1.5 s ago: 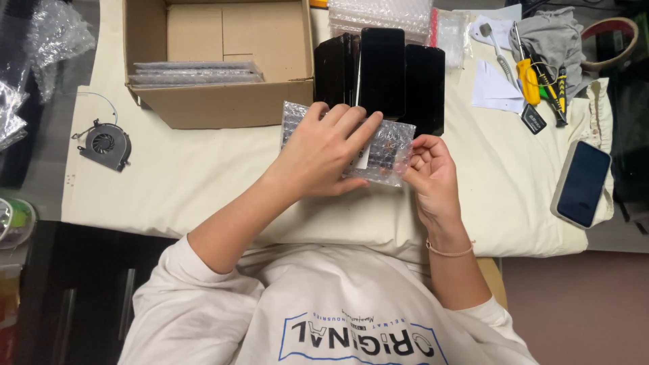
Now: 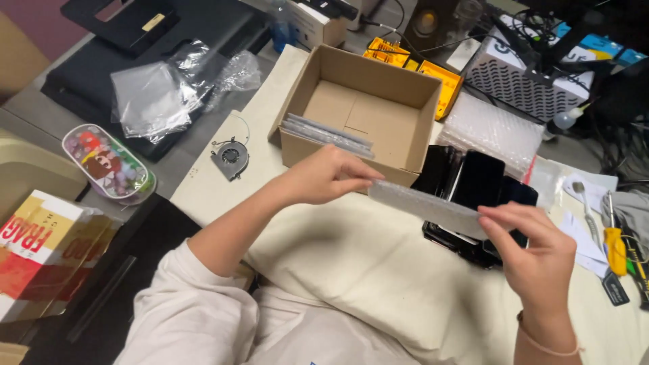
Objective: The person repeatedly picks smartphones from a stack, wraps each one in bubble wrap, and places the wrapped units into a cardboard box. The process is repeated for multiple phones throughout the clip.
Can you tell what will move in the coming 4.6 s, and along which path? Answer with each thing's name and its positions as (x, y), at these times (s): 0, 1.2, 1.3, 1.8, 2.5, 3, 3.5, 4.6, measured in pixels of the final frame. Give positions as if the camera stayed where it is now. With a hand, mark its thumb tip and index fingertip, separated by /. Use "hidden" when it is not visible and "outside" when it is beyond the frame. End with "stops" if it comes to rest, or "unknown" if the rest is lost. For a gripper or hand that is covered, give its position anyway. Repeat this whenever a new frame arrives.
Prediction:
bubble-wrapped phone screen: (426, 208) (331, 125) stops
bubble wrap pouch: (492, 132) (492, 132) (492, 132) (492, 132) (495, 131) (512, 123) (465, 230) (406, 231)
phone screen with orange flex cable: (517, 201) (517, 201) (517, 201) (517, 201) (517, 201) (517, 201) (517, 201) (510, 222)
left hand: (370, 182)/(382, 180) (292, 104)/(292, 108) (290, 108)/(290, 113) (319, 114)/(328, 116) (460, 117)/(489, 71) (489, 107)/(491, 68) (425, 225)/(420, 189) (416, 270)/(448, 229)
right hand: (484, 218)/(486, 212) (366, 134)/(367, 134) (363, 139)/(363, 140) (364, 164)/(364, 143) (531, 160)/(537, 151) (543, 165)/(548, 158) (513, 272)/(522, 273) (505, 265)/(505, 246)

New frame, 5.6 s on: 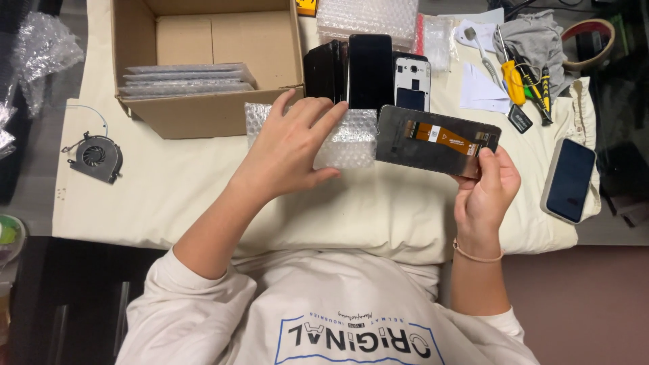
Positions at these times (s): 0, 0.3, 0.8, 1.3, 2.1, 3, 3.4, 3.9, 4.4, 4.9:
bubble wrap pouch: (311, 135) (308, 136) (318, 143) (323, 143) (329, 144) (328, 157) (330, 175) (334, 126) (221, 25) (196, 41)
phone screen with orange flex cable: (438, 142) (427, 148) (408, 151) (376, 152) (349, 152) (331, 155) (331, 174) (340, 126) (237, 33) (203, 47)
left hand: (334, 177)/(345, 105) (331, 179)/(342, 103) (338, 185)/(354, 110) (340, 185)/(360, 112) (345, 184)/(367, 114) (350, 160)/(343, 149) (350, 137)/(377, 175) (279, 140)/(293, 124) (143, 18)/(146, 18) (134, 27)/(140, 34)
right hand: (486, 151)/(479, 148) (473, 155)/(467, 149) (454, 153)/(448, 146) (431, 156)/(415, 145) (402, 169)/(405, 147) (411, 164)/(415, 138) (375, 164)/(390, 112) (368, 100)/(371, 91) (281, 12)/(282, 8) (237, 31)/(236, 30)

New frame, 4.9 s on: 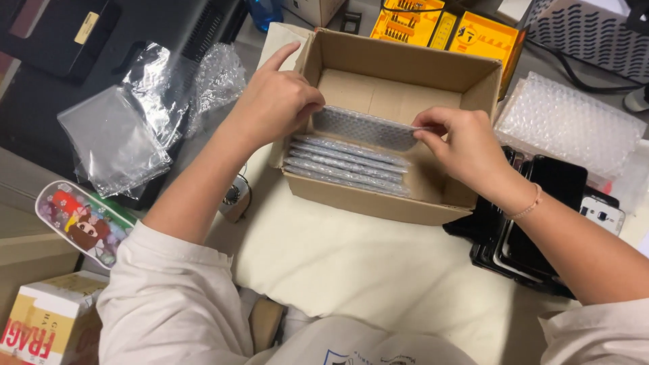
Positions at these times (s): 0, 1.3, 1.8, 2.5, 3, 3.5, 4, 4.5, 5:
bubble wrap pouch: (367, 129) hidden (343, 140) stops
bubble wrap pouch: (573, 124) (573, 124) (566, 123) (611, 116) (516, 271) (464, 291) (454, 282) stops
white phone without back cover: (600, 219) (600, 219) (600, 219) (600, 219) (600, 219) (600, 219) (573, 236) (584, 246) (602, 258)
left hand: (313, 102)/(316, 109) (414, 161)/(429, 135) (567, 115)/(528, 77) (562, 105)/(561, 93) (541, 332)/(540, 281) (481, 348)/(536, 301) (462, 326)/(517, 299) stops
right hand: (416, 134)/(415, 132) (470, 223)/(461, 210) (614, 168)/(621, 159) outside (582, 331)/(575, 316) (559, 362)/(545, 335) (588, 269)/(589, 268) (602, 279)/(590, 274) (619, 285)/(615, 284)

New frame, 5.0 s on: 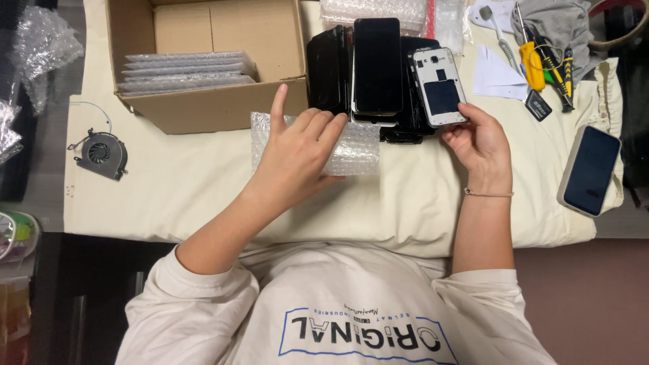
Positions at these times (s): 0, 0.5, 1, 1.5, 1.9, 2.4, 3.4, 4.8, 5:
bubble wrap pouch: (315, 143) (314, 143) (318, 139) (320, 148) (330, 151) (334, 153) (351, 153) (365, 152) (368, 154)
white phone without back cover: (440, 87) (463, 89) (439, 151) (433, 151) (416, 156) (401, 163) (402, 157) (372, 155) (369, 158)
left hand: (337, 176)/(343, 117) (334, 176)/(342, 116) (332, 173)/(348, 108) (333, 180)/(353, 115) (345, 186)/(362, 111) (360, 195)/(371, 126) (292, 136)/(335, 127) (305, 135)/(344, 127) (308, 137)/(348, 129)
right hand: (457, 103)/(456, 105) (500, 86)/(488, 95) (471, 132)/(471, 133) (460, 131)/(460, 132) (444, 136)/(445, 136) (430, 143)/(430, 141) (452, 144)/(441, 137) (427, 162)/(431, 141) (421, 162)/(426, 139)

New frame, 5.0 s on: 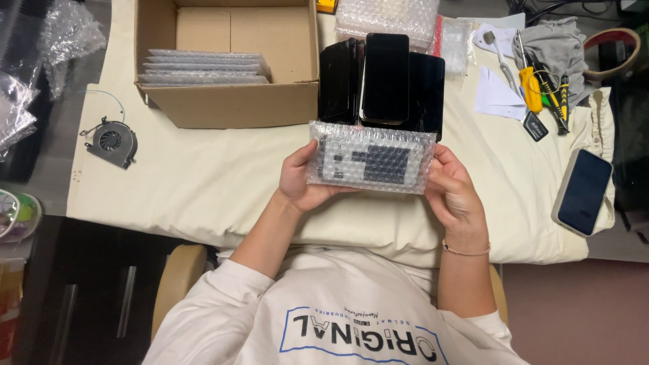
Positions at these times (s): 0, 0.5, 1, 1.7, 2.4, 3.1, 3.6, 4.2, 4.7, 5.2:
bubble wrap pouch: (371, 157) (374, 166) (382, 165) (381, 165) (381, 153) (232, 48) (199, 5) (212, 44) (208, 42) (205, 38)
white phone without back cover: (371, 162) (370, 170) (376, 169) (381, 166) (378, 156) (234, 48) (200, 7) (212, 44) (207, 41) (207, 36)
left hand: (314, 137)/(353, 133) (315, 143)/(356, 142) (325, 142)/(343, 131) (343, 168)/(347, 151) (346, 164)/(336, 143) (207, 71)/(200, 40) (147, 8)/outside (153, 45)/(166, 43) (141, 45)/(155, 50) (181, 24)/(185, 5)
right hand: (421, 168)/(426, 148) (417, 169)/(420, 146) (426, 169)/(435, 156) (424, 165)/(423, 153) (429, 173)/(435, 170) (288, 25)/outside outside (246, 49)/(244, 41) (265, 51)/(252, 37) (282, 41)/(269, 29)

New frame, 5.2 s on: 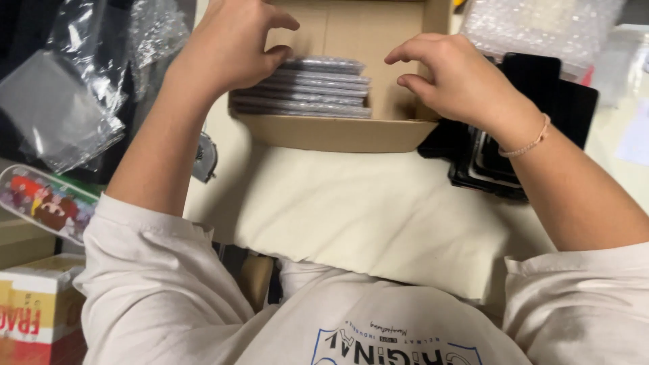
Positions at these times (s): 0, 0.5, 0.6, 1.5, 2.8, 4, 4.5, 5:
bubble wrap pouch with label: (542, 25) (533, 22) (529, 17) (530, 108) (417, 197) (419, 192) (420, 194) (409, 182)
black phone screen panel: (575, 114) (575, 114) (575, 114) hidden (542, 124) (606, 128) outside (602, 191)
left hand: (286, 52)/(292, 27) (595, 26)/outside outside (473, 112)/(476, 74) (423, 226)/(481, 203) (422, 231)/(474, 191) (427, 232)/(477, 194) (418, 228)/(470, 182)
right hand: (404, 80)/(389, 63) (610, 42)/(618, 38) (597, 38)/(605, 38) (641, 166)/outside (556, 175)/(563, 178) (630, 193)/(624, 197) outside outside

